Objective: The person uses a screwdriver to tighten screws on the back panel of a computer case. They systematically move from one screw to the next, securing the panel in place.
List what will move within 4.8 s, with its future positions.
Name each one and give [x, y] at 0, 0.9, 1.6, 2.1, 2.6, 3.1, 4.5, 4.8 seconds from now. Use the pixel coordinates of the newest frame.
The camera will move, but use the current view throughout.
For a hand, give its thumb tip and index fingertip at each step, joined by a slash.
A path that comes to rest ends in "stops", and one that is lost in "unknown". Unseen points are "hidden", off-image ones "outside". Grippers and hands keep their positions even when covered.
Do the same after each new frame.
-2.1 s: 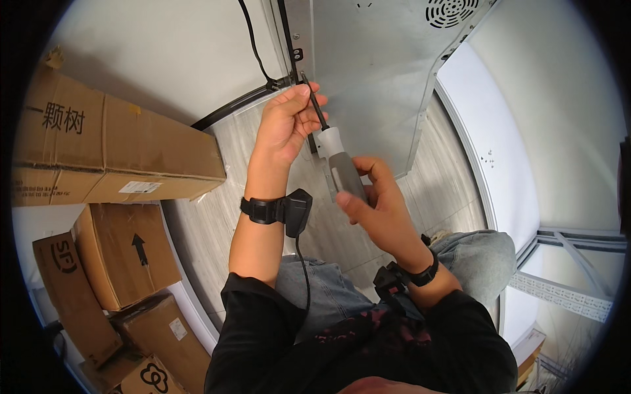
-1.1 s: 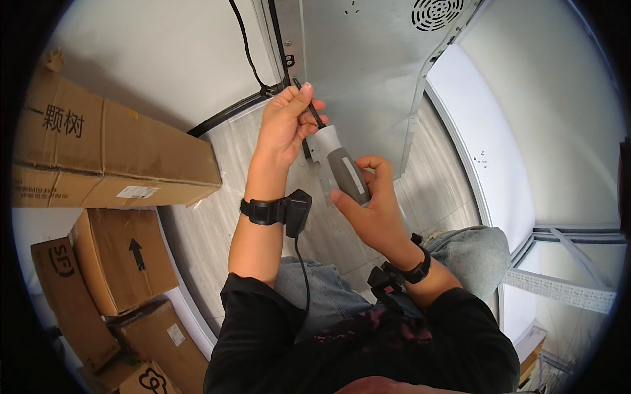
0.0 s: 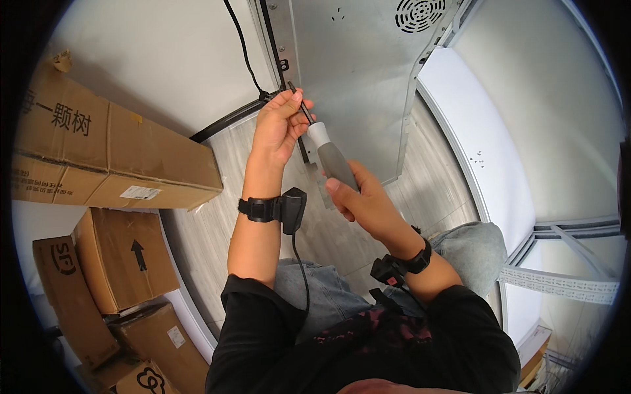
gray and white screwdriver: [324, 146] [425, 117] [488, 194] [486, 191] [484, 189] [464, 170] [441, 169] [427, 149]
small screw: hidden hidden [480, 159] [467, 161] [470, 149] [445, 135] [397, 161] [382, 142]
left hand: [296, 94]/[302, 91] [367, 86]/[369, 84] [480, 167]/[477, 162] [471, 163]/[466, 159] [468, 148]/[470, 150] [442, 136]/[447, 137] [395, 162]/[398, 164] [382, 143]/[384, 150]
right hand: [331, 175]/[328, 182] [446, 140]/[438, 125] [491, 201]/[489, 198] unknown

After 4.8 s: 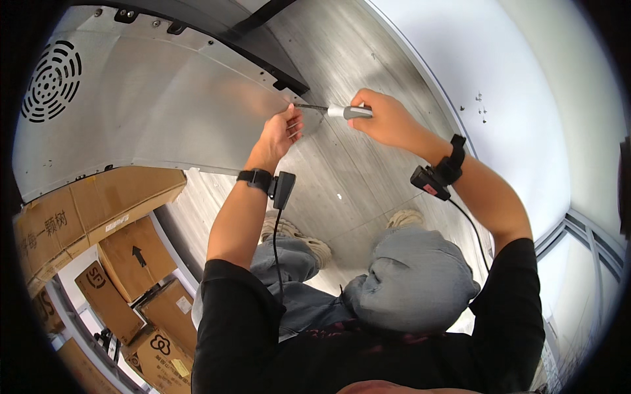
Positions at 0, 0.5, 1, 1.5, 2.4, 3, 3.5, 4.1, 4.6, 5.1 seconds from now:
gray and white screwdriver: [337, 111] [317, 106] [314, 129] [314, 126] stops
small screw: [293, 104] [290, 89] [293, 83] [290, 78] stops
left hand: [292, 106]/[300, 112] [287, 88]/[292, 89] [290, 82]/[290, 83] [289, 79]/[290, 83] [289, 81]/[299, 76] stops
right hand: [354, 122]/[358, 112] [327, 120]/[337, 108] [315, 146]/[325, 138] [315, 143]/[323, 135] [325, 139]/[333, 134] [325, 138]/[324, 141] [324, 136]/[324, 144] [324, 137]/[322, 145] [326, 135]/[322, 147] [327, 128]/[324, 139]

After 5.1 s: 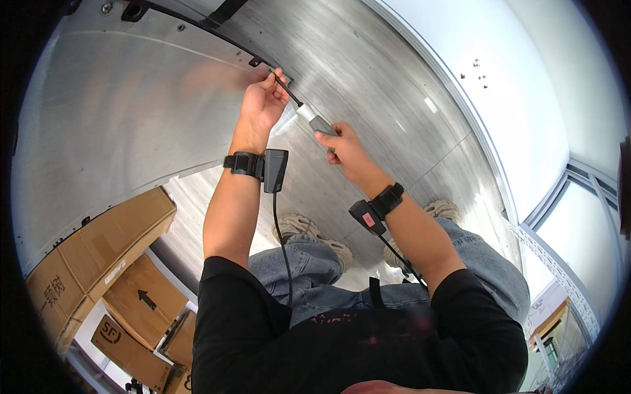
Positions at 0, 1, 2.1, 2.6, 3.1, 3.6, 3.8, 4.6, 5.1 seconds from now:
gray and white screwdriver: [309, 115] [306, 116] [322, 112] [437, 103] [465, 125] [436, 112] [388, 110] [294, 147] [279, 171]
small screw: hidden hidden hidden [459, 75] [455, 74] [416, 55] [351, 54] [228, 132] [214, 171]
left hand: [270, 74]/[279, 70] [268, 74]/[278, 70] [271, 78]/[279, 75] [426, 66]/[423, 58] [451, 76]/[448, 70] [406, 53]/[406, 52] [343, 56]/[346, 52] [226, 135]/[229, 126] [213, 169]/[217, 163]
right hand: [326, 119]/[322, 133] [326, 119]/[318, 134] [338, 125]/[336, 129] [442, 120]/[437, 116] [464, 142]/[461, 139] [438, 132]/[436, 129] [397, 128]/[397, 123] [313, 159]/[312, 148] [297, 178]/[296, 169]

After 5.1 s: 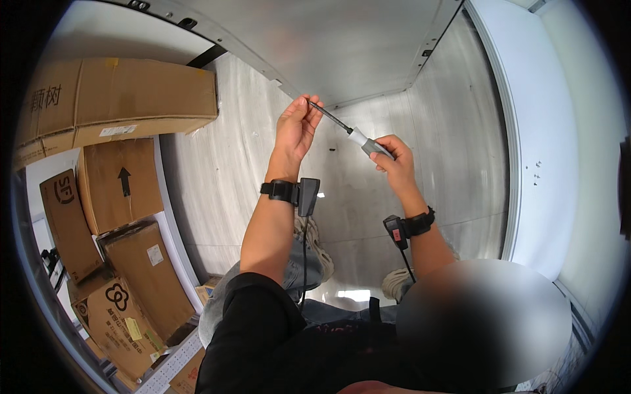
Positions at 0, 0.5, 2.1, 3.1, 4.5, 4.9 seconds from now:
gray and white screwdriver: [360, 139] [354, 137] [312, 143] [309, 141] [311, 138] [314, 137]
small screw: [307, 99] [307, 102] [302, 87] stops
right hand: [373, 154]/[375, 147] [369, 150]/[371, 147] [311, 160]/[315, 155] [314, 147]/[312, 153] [320, 144]/[308, 158] [326, 144]/[314, 158]

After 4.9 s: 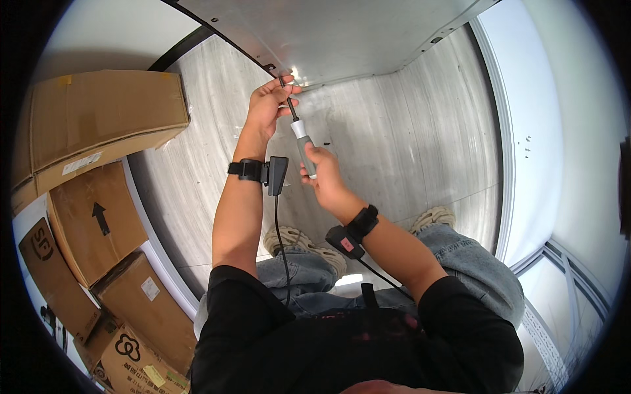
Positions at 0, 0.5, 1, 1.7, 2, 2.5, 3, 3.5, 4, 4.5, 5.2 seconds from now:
gray and white screwdriver: [300, 132] [299, 132] [303, 135] [531, 100] [545, 150] [518, 189] [512, 176] [513, 132] [533, 96] [553, 87] [506, 85]
small screw: hidden hidden hidden hidden hidden [501, 136] [510, 126] [490, 77] [455, 43] [468, 16] [454, 2]
left hand: [286, 89]/[292, 80] [290, 86]/[293, 79] [286, 90]/[291, 80] [470, 64]/[475, 71] [525, 122]/[522, 121] [501, 140]/[503, 133] [510, 125]/[510, 127] [486, 74]/[490, 77] [451, 41]/[460, 45] [464, 14]/[473, 23] [450, 3]/[460, 10]
right hand: [315, 138]/[303, 154] [311, 142]/[302, 155] [320, 144]/[306, 156] [543, 110]/[541, 120] [551, 161]/[544, 163] [519, 198]/[514, 195] [516, 187]/[511, 181] [522, 145]/[516, 138] [545, 117]/[545, 100] [560, 134]/[562, 104] [505, 126]/[512, 113]

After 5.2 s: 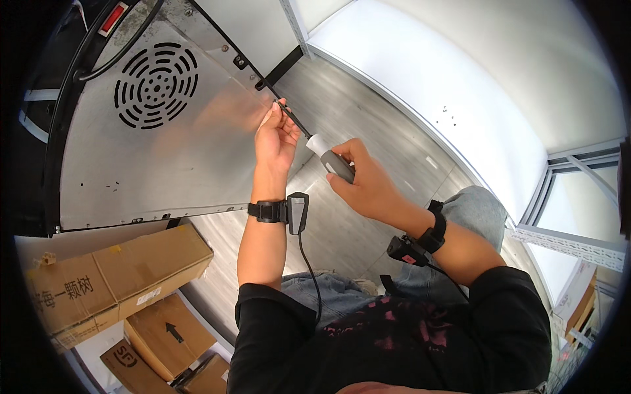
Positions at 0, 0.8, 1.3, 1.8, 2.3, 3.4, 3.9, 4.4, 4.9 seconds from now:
gray and white screwdriver: [319, 148] [320, 147] [319, 148] [324, 147] [323, 146] [324, 149] [327, 149] [329, 151] [470, 93]
small screw: [275, 100] [278, 101] [279, 103] [280, 102] [281, 100] [284, 101] [285, 103] [288, 108] hidden
left hand: [273, 105]/[283, 102] [282, 107]/[295, 103] [278, 107]/[289, 108] [283, 107]/[292, 106] [289, 106]/[294, 105] [288, 102]/[292, 95] [290, 104]/[294, 94] [293, 106]/[300, 97] [411, 67]/[421, 78]
right hand: [332, 176]/[339, 156] [334, 168]/[337, 158] [331, 172]/[335, 168] [335, 167]/[341, 173] [334, 166]/[338, 177] [340, 167]/[341, 185] [343, 169]/[344, 185] [347, 169]/[348, 184] [493, 93]/[482, 101]

